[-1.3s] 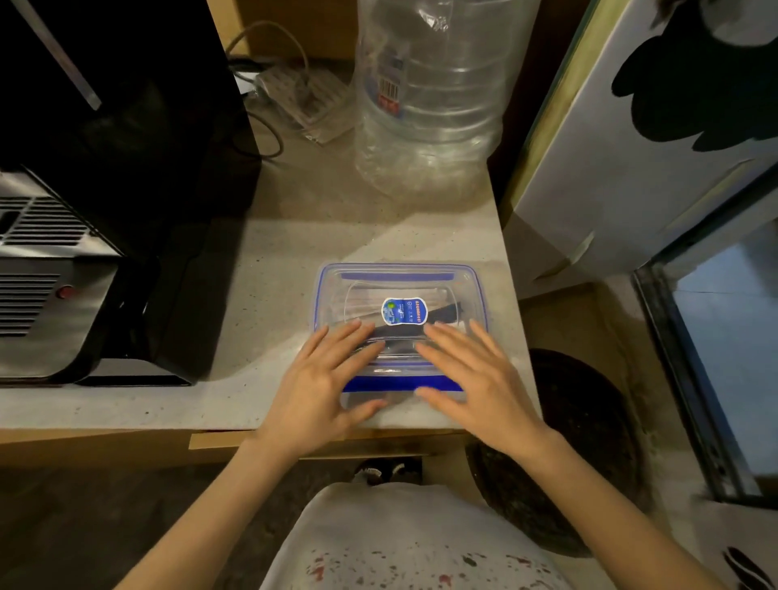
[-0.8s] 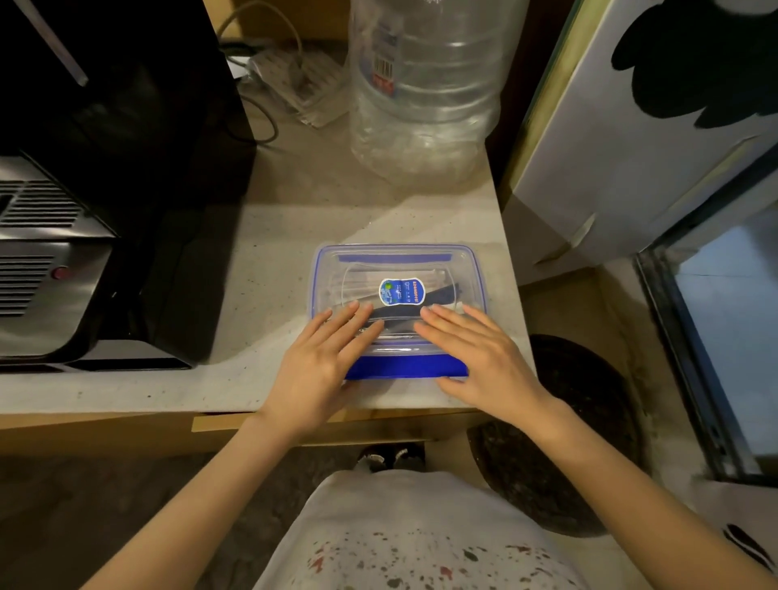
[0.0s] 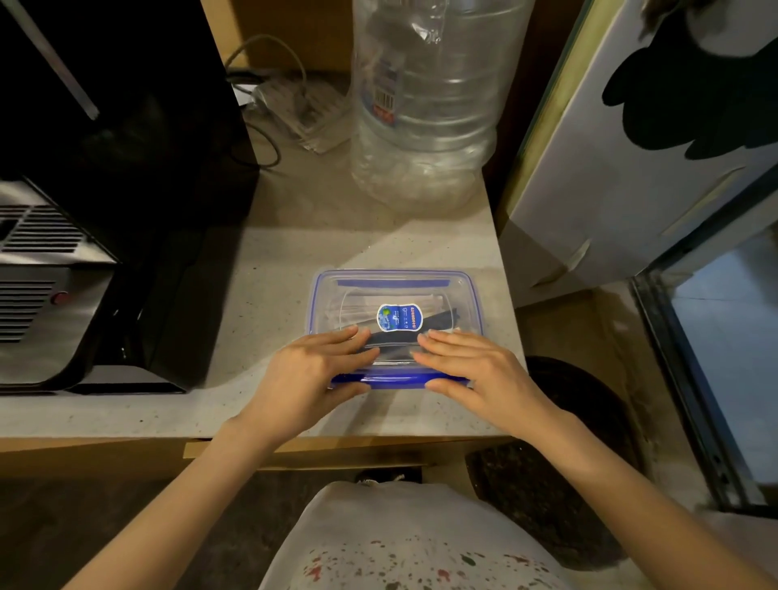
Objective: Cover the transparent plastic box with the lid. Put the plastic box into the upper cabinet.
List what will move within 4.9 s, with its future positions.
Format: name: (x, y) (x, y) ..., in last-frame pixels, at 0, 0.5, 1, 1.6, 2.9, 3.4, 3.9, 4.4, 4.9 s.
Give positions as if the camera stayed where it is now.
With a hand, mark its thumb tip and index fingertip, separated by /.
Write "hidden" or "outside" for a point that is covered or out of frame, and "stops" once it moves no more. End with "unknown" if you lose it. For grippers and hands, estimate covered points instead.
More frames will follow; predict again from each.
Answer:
clear plastic box with blue-latched lid: (396, 328) (398, 328) (398, 330) (398, 330) (395, 246) outside hidden hidden hidden
left hand: (362, 396)/(373, 356) (369, 272)/(355, 254) (379, 275)/(353, 254) (375, 272)/(361, 263) (391, 320)/(344, 227) (386, 2)/outside unknown
right hand: (424, 384)/(412, 347) (426, 274)/(426, 250) (416, 274)/(429, 250) (417, 271)/(420, 266) (454, 248)/(453, 235) outside unknown

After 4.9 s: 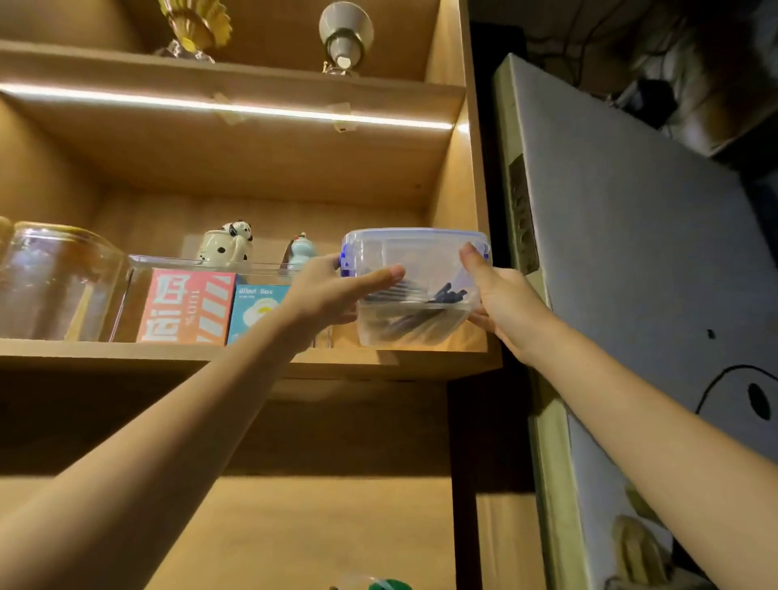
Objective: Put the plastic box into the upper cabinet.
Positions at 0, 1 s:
clear plastic box with blue-latched lid: (413, 283) (408, 319)
left hand: (396, 272)/(388, 270) (401, 326)/(383, 319)
right hand: (456, 241)/(444, 278) (440, 304)/(451, 310)

